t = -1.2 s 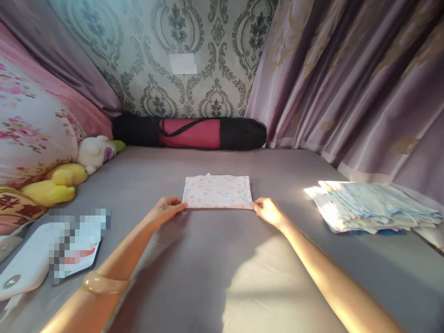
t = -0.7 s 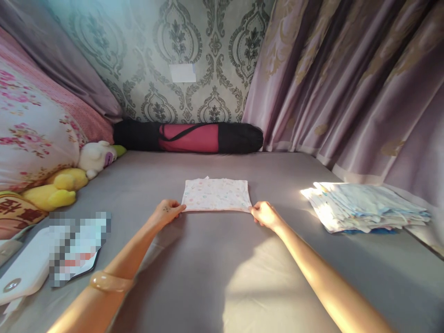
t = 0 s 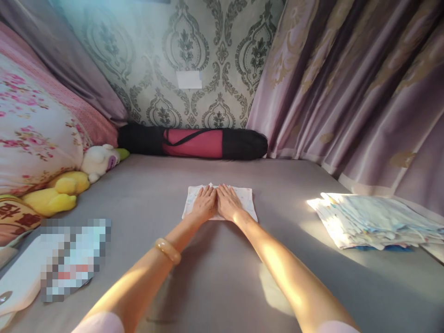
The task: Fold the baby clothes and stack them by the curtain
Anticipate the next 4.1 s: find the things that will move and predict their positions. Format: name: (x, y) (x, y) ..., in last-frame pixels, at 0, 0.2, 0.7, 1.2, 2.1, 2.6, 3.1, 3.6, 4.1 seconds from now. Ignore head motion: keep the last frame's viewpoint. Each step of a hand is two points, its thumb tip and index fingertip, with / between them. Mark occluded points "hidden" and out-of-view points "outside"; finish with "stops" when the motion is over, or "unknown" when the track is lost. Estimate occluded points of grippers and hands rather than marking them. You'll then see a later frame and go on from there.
left hand: (213, 201)/(217, 191) (213, 201)/(216, 191) (214, 203)/(208, 190) (209, 197)/(205, 186) (217, 201)/(213, 190) (214, 192)/(212, 185) (211, 189)/(210, 186) (217, 201)/(217, 190) (214, 199)/(207, 189)
right hand: (219, 200)/(217, 189) (218, 201)/(217, 190) (225, 200)/(228, 189) (235, 195)/(239, 185) (225, 199)/(227, 188) (222, 199)/(223, 187) (209, 205)/(210, 190) (221, 202)/(221, 190) (227, 200)/(229, 189)

